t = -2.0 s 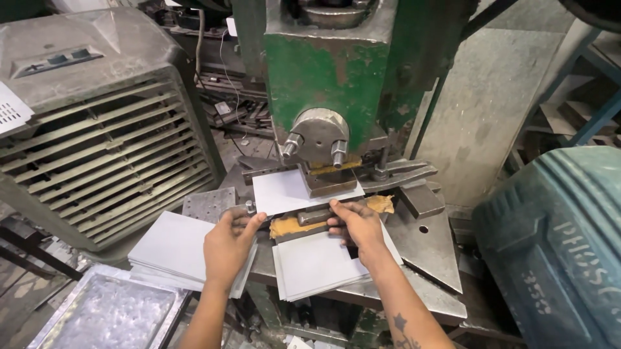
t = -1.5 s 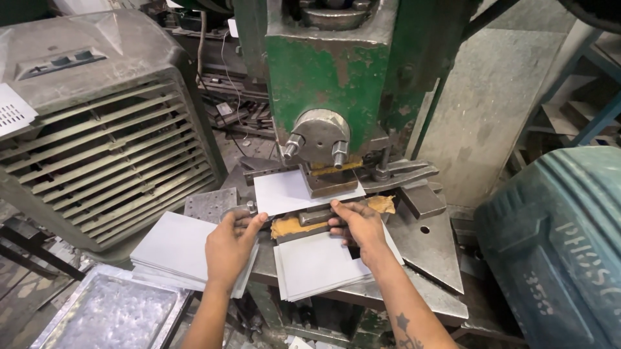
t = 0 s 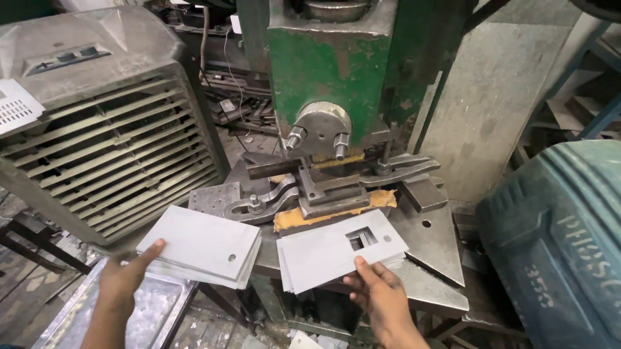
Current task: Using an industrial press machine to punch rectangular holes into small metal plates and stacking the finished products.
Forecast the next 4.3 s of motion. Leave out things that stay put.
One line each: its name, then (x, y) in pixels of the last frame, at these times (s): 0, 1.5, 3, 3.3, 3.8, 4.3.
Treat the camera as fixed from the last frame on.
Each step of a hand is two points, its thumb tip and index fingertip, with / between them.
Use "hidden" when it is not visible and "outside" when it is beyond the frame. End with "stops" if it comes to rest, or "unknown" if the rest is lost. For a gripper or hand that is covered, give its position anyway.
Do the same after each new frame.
grey rectangular metal plate: (199, 241) (277, 224) (297, 188) (297, 187) (297, 188) (301, 184)
left hand: (164, 246)/(130, 250) (202, 229)/(211, 230) (268, 212)/(242, 201) (268, 212)/(244, 205) (268, 213)/(247, 207) (257, 207)/(238, 201)
right hand: (358, 258)/(355, 265) (328, 273)/(324, 273) (333, 199)/(334, 209) (332, 199)/(333, 210) (331, 199)/(333, 210) (334, 196)/(331, 204)

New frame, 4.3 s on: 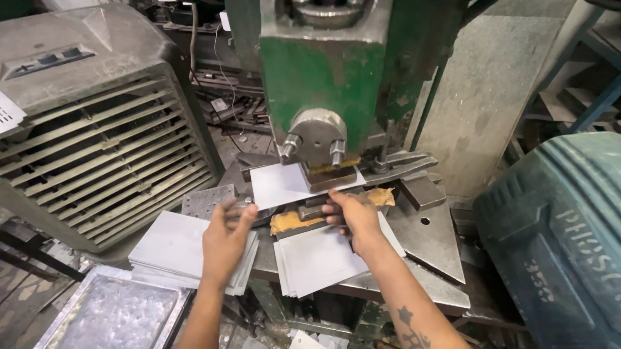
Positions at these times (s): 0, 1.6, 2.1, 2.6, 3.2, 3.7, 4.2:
grey rectangular metal plate: (299, 183) (331, 249) (327, 248) (342, 249) (346, 251) (345, 253) (324, 264)
right hand: (333, 194)/(331, 202) (353, 258)/(348, 274) (358, 261)/(351, 276) (360, 259)/(354, 275) (358, 259)/(353, 274) (362, 265)/(353, 280) (339, 263)/(334, 290)

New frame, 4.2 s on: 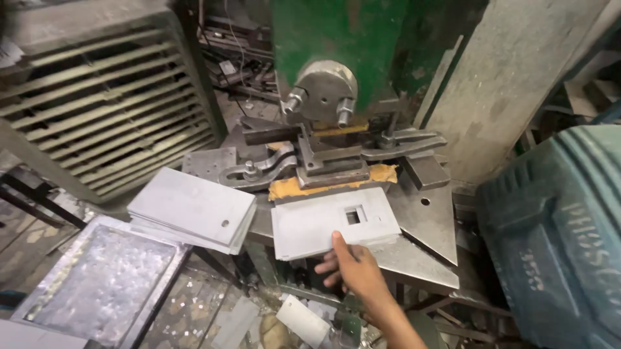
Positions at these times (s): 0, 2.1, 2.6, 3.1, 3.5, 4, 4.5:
grey rectangular metal plate: (192, 206) (400, 245) (255, 206) (201, 217) (175, 204) (304, 173) (300, 151)
left hand: outside/(76, 5) (333, 228)/(333, 218) (193, 205)/(204, 213) (134, 237)/(149, 248) (98, 228)/(113, 234) (248, 191)/(260, 193) (264, 180)/(254, 167)

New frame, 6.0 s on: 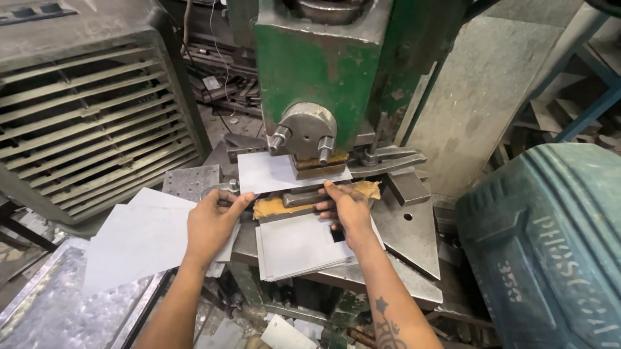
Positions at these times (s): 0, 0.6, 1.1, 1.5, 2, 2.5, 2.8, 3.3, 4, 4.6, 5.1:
grey rectangular metal plate: (287, 172) (286, 171) (317, 212) (321, 238) (315, 243) stops
grey rectangular metal plate: (146, 244) (146, 244) (146, 244) (158, 238) (157, 207) (295, 195) (284, 175) (284, 173) stops
left hand: (251, 197)/(234, 207) (242, 194)/(237, 184) (230, 188)/(237, 194) (102, 237)/(47, 243) (74, 216)/(75, 209) (234, 203)/(236, 200) (244, 204)/(238, 196) (257, 197)/(234, 186) (255, 192)/(228, 192) (256, 193)/(232, 199) (251, 189)/(238, 179)
right hand: (329, 182)/(322, 194) (330, 182)/(322, 193) (339, 223)/(338, 227) (345, 246)/(343, 263) (329, 252)/(325, 270) (321, 210)/(317, 212) (316, 186)/(314, 190) (316, 184)/(316, 193) (320, 183)/(321, 195) stops

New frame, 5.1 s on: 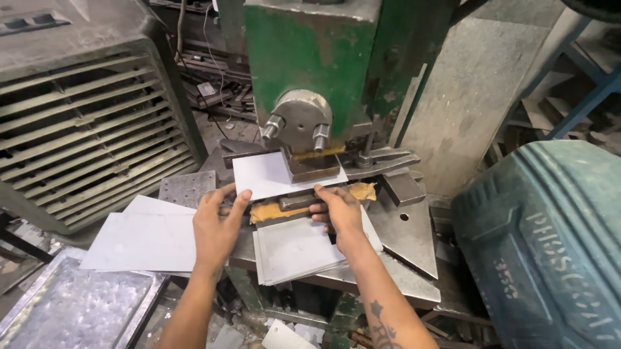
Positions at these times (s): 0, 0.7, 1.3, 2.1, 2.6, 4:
grey rectangular metal plate: (284, 174) (322, 241) (315, 241) stops
grey rectangular metal plate: (146, 242) (146, 242) (146, 242) (257, 209) (275, 175) (284, 172)
left hand: (248, 194)/(235, 185) (215, 193)/(217, 193) (47, 252)/(47, 257) (181, 225)/(191, 220) (223, 203)/(229, 199) (252, 199)/(230, 200)
right hand: (317, 187)/(321, 198) (354, 250)/(347, 254) (336, 262)/(328, 277) (307, 265)/(301, 263) (308, 188)/(304, 190) (313, 186)/(316, 196)

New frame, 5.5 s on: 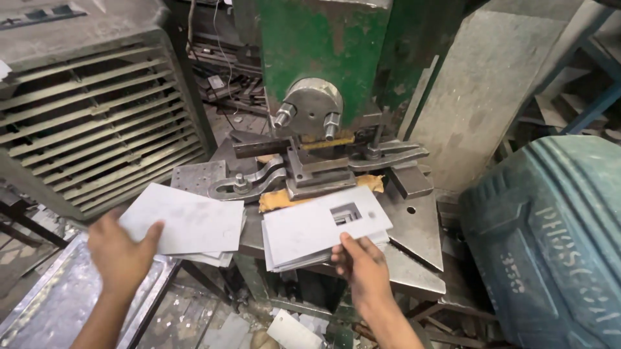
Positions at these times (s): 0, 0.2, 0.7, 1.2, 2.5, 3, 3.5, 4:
grey rectangular metal plate: (326, 223) (326, 229) (322, 238) (322, 238) (322, 238) (322, 238) (322, 238) hidden
grey rectangular metal plate: (181, 220) (178, 227) (260, 209) (291, 171) (289, 166) (290, 169) (295, 176) (330, 220)
left hand: (164, 225)/(118, 215) (116, 250)/(100, 260) (183, 216)/(186, 219) (244, 199)/(250, 195) (255, 191)/(242, 203) (255, 193)/(244, 200) (264, 200)/(262, 194) (158, 217)/(100, 231)
right hand: (344, 237)/(343, 242) (346, 244)/(343, 257) (314, 249)/(311, 250) (319, 182)/(317, 190) (319, 180)/(322, 192) (320, 180)/(324, 192) (325, 183)/(325, 189) (353, 237)/(350, 239)

